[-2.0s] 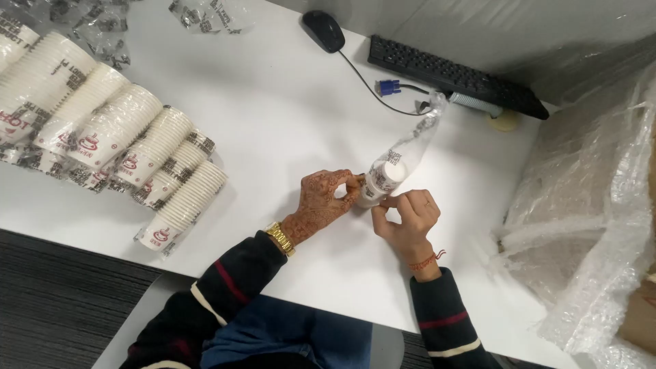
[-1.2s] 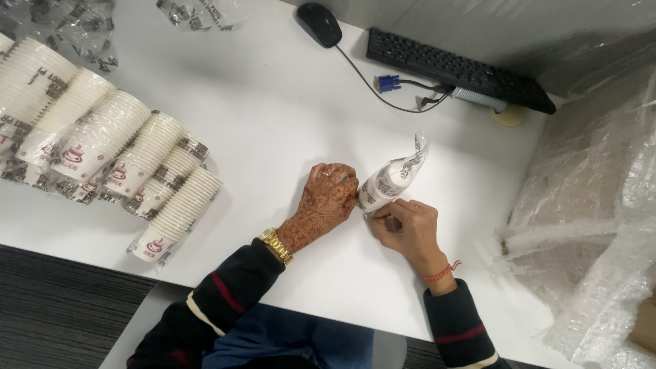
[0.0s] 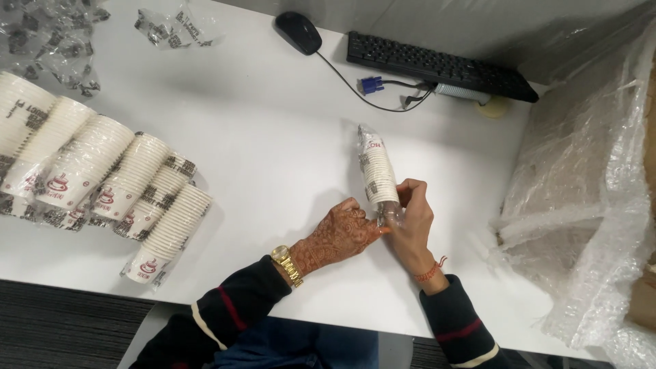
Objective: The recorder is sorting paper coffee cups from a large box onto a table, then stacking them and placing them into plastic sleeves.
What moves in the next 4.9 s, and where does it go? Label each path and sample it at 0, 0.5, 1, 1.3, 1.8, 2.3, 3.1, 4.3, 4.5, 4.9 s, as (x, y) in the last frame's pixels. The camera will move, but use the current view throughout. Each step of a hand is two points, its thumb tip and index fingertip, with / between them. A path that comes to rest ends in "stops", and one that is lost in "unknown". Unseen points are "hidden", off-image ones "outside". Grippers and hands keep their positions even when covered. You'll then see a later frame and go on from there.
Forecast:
plastic-sleeved stack of paper cups: (378, 172) (381, 175) (370, 179) (373, 167) (381, 189) (381, 195) (372, 209) (234, 184) (171, 185) (171, 176)
plastic-sleeved stack of paper cups: (169, 235) (169, 235) (169, 235) (169, 235) (169, 235) (169, 235) (193, 214) (200, 192) stops
left hand: (379, 235)/(372, 231) (366, 209)/(373, 197) (356, 196)/(365, 180) (364, 207)/(376, 187) (375, 214)/(383, 192) (376, 227)/(384, 204) (229, 265)/(164, 246) (219, 235)/(204, 211) (165, 234)/(131, 206) (178, 233)/(134, 207)
right hand: (386, 197)/(401, 188) (398, 198)/(405, 192) (359, 211)/(367, 187) (370, 209)/(377, 177) (395, 186)/(388, 186) (392, 197)/(381, 185) (387, 204)/(376, 195) (367, 209)/(348, 201) (364, 215)/(348, 205) (363, 215)/(346, 204)

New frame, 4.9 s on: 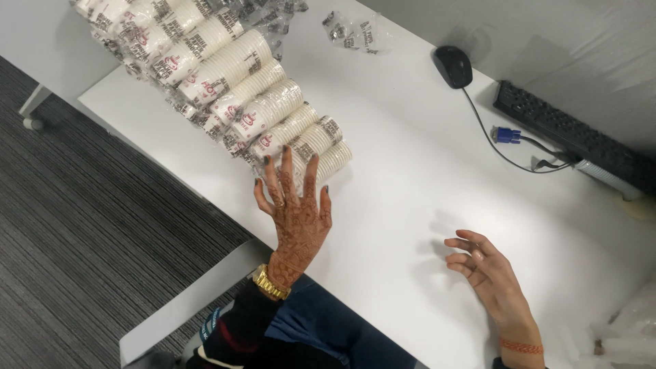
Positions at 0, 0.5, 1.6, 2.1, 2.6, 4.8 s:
left hand: (321, 190)/(312, 154) (417, 289)/(417, 246) (393, 284)/(397, 247) (403, 291)/(408, 249) (410, 289)/(411, 249) (409, 293)/(412, 251)
right hand: (476, 250)/(458, 235) (470, 277)/(468, 255) outside outside outside outside

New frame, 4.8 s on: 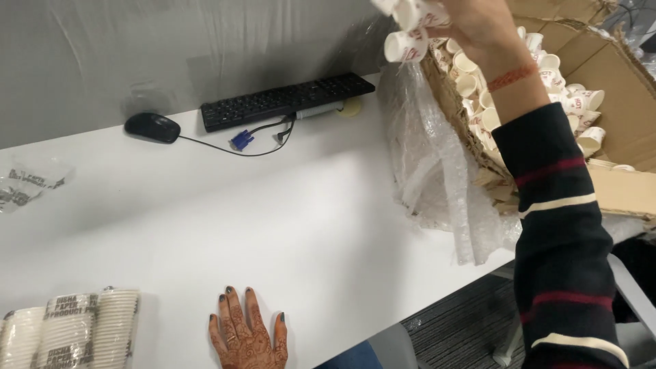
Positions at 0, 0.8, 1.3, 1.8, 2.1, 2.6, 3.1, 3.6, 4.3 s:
handful of white paper cups: (410, 25) (320, 146) stops
white paper cup with red print: hidden (293, 235) (337, 250) (331, 131) (356, 145) stops
handful of white paper cups: hidden hidden hidden hidden hidden hidden hidden (440, 51) (302, 137)
left hand: (277, 320)/(246, 292) (289, 312)/(281, 274) (341, 282)/(331, 252) (347, 187)/(338, 148) (337, 235)/(328, 207) (335, 242)/(333, 218) stops
right hand: outside (470, 91)/(457, 62) (465, 114)/(473, 111) (463, 118)/(465, 106) (452, 115)/(447, 93) (456, 122)/(450, 105) (460, 112)/(457, 101) (445, 64)/(447, 45) (439, 50)/(433, 28)

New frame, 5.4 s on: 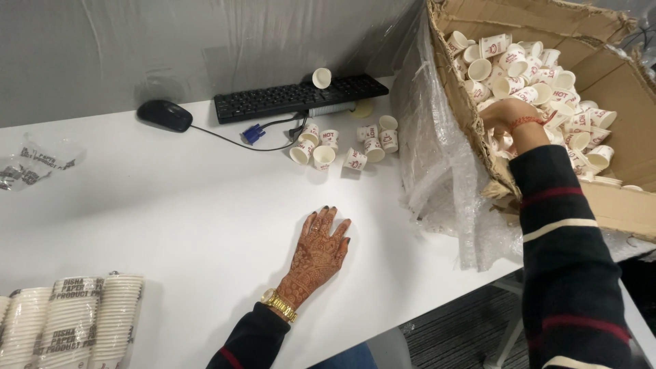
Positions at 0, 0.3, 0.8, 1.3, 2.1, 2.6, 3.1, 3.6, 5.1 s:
handful of white paper cups: hidden hidden hidden (476, 92) (348, 127) stops
white paper cup with red print: hidden hidden hidden hidden (478, 39) (338, 101) (390, 112) stops
right hand: (478, 124)/(482, 129) (487, 139)/(492, 134) (486, 148)/(489, 143) (479, 107)/(485, 80) (481, 35)/(493, 26) (461, 37)/(455, 27) (479, 133)/(482, 131) (471, 135)/(478, 131) (497, 62)/(501, 36)

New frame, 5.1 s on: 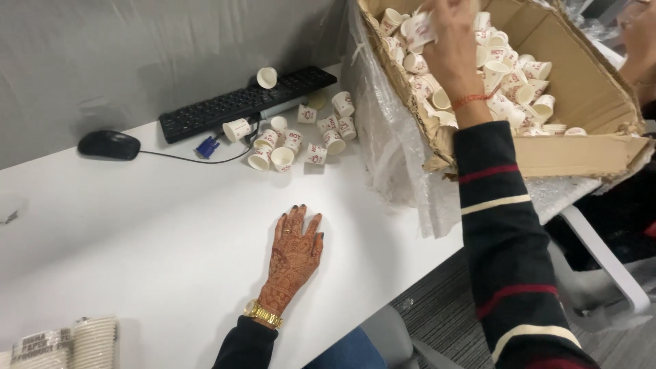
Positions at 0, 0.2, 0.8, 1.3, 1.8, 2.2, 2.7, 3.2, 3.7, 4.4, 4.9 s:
handful of white paper cups: (420, 28) (379, 22) (332, 61) (304, 121) (304, 121) (304, 121) hidden hidden hidden hidden hidden
handful of white paper cups: hidden hidden hidden hidden hidden (428, 71) (312, 56) (248, 82) stops
right hand: (429, 45)/(427, 19) (382, 27)/outside (350, 48)/(349, 34) (422, 111)/(421, 86) (440, 118)/(435, 106) (421, 83)/(423, 61) (331, 24)/(341, 6) (435, 95)/(438, 93) (419, 98)/(427, 98) (410, 86)/(416, 84) (398, 41)/outside

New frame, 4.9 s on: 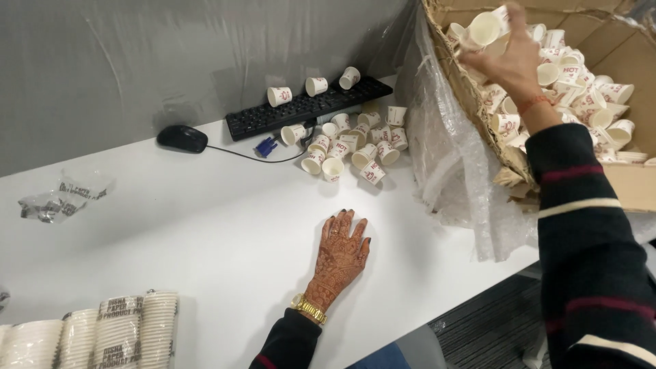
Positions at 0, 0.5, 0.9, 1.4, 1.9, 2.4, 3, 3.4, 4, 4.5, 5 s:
handful of white paper cups: (486, 29) (391, 17) (332, 86) stops
white paper cup with red print: hidden hidden hidden (221, 240) (221, 240) (247, 234) (298, 202) (306, 193) (302, 192) (288, 197) (285, 194)
handful of white paper cups: hidden hidden hidden hidden hidden hidden hidden hidden hidden (495, 14) (346, 128)
left hand: (367, 240)/(362, 220) (368, 240)/(365, 218) (369, 240)/(364, 219) (356, 229)/(353, 214) (350, 233)/(350, 218) (256, 221)/(221, 213) (280, 215)/(257, 197) (288, 204)/(257, 190) (289, 204)/(262, 191) (285, 207)/(261, 196) (289, 207)/(267, 193)
right hand: (469, 53)/(508, 2) outside (470, 33)/(493, 19) (493, 92)/(499, 93) (478, 107)/(475, 112) (463, 132)/(465, 134) (504, 154)/(512, 141) (510, 144)/(513, 125) (495, 126)/(488, 115) (469, 7)/outside unknown

